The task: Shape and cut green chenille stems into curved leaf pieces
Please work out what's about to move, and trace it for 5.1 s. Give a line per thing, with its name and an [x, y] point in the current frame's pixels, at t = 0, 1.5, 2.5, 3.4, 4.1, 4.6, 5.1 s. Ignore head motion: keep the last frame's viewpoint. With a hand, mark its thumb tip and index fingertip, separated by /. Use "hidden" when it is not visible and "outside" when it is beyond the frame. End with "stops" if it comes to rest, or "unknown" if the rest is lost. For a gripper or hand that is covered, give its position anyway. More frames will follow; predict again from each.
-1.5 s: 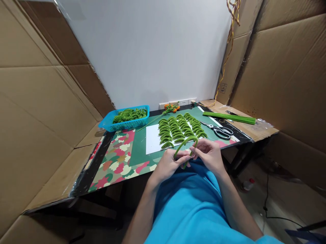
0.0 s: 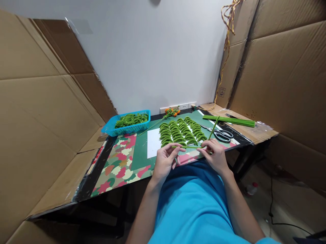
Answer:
green chenille stem: [195, 147] [187, 148] [187, 151] [187, 151] [187, 150] [185, 149] [186, 147]
left hand: [182, 147]/[181, 147] [178, 141]/[178, 145] stops
right hand: [199, 148]/[201, 149] [195, 153]/[204, 162] [192, 157]/[204, 164] [193, 158]/[205, 165] [193, 157]/[204, 165] [193, 157]/[194, 159] [198, 152]/[198, 153]

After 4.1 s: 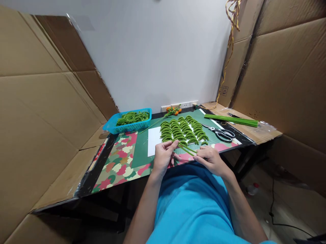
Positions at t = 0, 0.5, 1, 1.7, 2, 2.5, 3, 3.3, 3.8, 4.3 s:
right hand: [193, 156]/[204, 164] [193, 156]/[194, 158] [198, 151]/[199, 152] [198, 152]/[198, 153] [198, 152]/[198, 153] [197, 152]/[198, 154] [197, 153]/[197, 154] [197, 153]/[196, 153] [197, 151]/[197, 148] [197, 152]/[198, 150]

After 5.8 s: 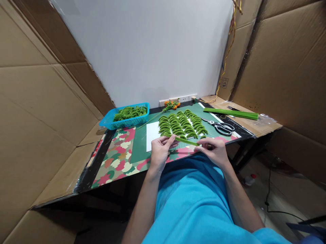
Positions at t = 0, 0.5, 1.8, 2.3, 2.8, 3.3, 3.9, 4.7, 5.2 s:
green chenille stem: [185, 141] [184, 142] [180, 137] [195, 137] [194, 139] [186, 136] [186, 139] stops
left hand: [178, 135]/[177, 137] [177, 135]/[177, 136] [187, 142]/[187, 139] [167, 129]/[186, 134] [181, 138]/[187, 133] [178, 137]/[186, 141] [183, 139]/[182, 141] stops
right hand: [195, 147]/[196, 144] [194, 147]/[195, 146] [180, 150]/[181, 152] [186, 136]/[183, 136] [182, 136]/[181, 142] [192, 136]/[194, 141] [192, 136]/[191, 134] [188, 139]/[189, 140] [193, 142]/[193, 139]

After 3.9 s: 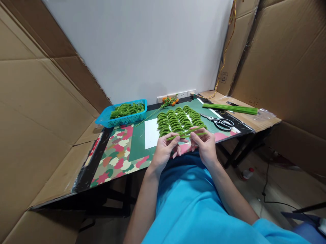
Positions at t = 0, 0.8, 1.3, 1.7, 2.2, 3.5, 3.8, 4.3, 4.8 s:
green chenille stem: [185, 136] [184, 136] [184, 137] [185, 136] [183, 136] [186, 143] [184, 138] [190, 142] [189, 143]
left hand: [182, 136]/[181, 138] [182, 136]/[179, 137] [181, 135]/[178, 138] [182, 135]/[179, 137] [181, 135]/[178, 137] [191, 146]/[189, 149] [186, 137]/[182, 140] [191, 143]/[189, 143] [191, 144]/[189, 145]
right hand: [191, 133]/[190, 130] [187, 135]/[188, 137] [192, 139]/[192, 135] [194, 135]/[192, 137] [190, 135]/[189, 149] [188, 149]/[191, 151] [191, 140]/[188, 136] [195, 143]/[186, 141] [194, 145]/[188, 143]

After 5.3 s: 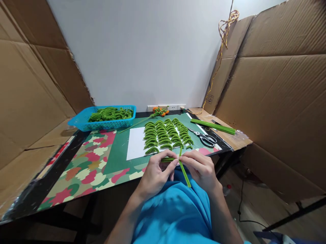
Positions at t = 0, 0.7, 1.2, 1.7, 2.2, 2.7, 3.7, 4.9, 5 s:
green chenille stem: [179, 160] [180, 161] [176, 161] [177, 162] [177, 162] [181, 161] [180, 153] [180, 147] [178, 147]
left hand: [180, 161]/[178, 161] [177, 161]/[179, 162] [177, 161]/[176, 163] [178, 161]/[177, 161] [178, 160]/[176, 164] [184, 160]/[180, 162] [183, 152]/[180, 156] [177, 148]/[174, 151] [175, 146]/[171, 148]
right hand: [185, 161]/[178, 161] [179, 158]/[180, 165] [186, 162]/[173, 158] [186, 167]/[178, 163] [184, 167]/[177, 163] [186, 163]/[180, 161] [180, 152]/[179, 155] [187, 144]/[188, 143] [184, 146]/[186, 145]

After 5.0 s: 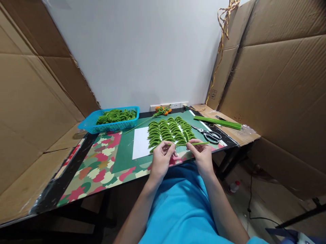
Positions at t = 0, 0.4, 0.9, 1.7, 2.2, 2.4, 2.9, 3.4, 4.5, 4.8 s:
green chenille stem: [181, 145] [178, 148] [179, 145] [181, 148] [179, 145] [177, 146] [182, 147] [179, 150] [178, 153] [179, 153]
left hand: [177, 143]/[174, 146] [173, 142]/[171, 144] [179, 146]/[177, 141] [182, 149]/[180, 146] [180, 148]/[181, 148] [178, 149]/[181, 151] [183, 151]/[188, 146] [184, 149]/[180, 149] [182, 149]/[180, 159] [182, 149]/[180, 158]
right hand: [187, 143]/[188, 142] [178, 151]/[180, 151] [177, 149]/[179, 149] [182, 149]/[187, 147] [182, 150]/[177, 149] [181, 151]/[174, 149] [186, 147]/[180, 147] [188, 147]/[187, 144] [182, 149]/[181, 145] [181, 150]/[180, 148]

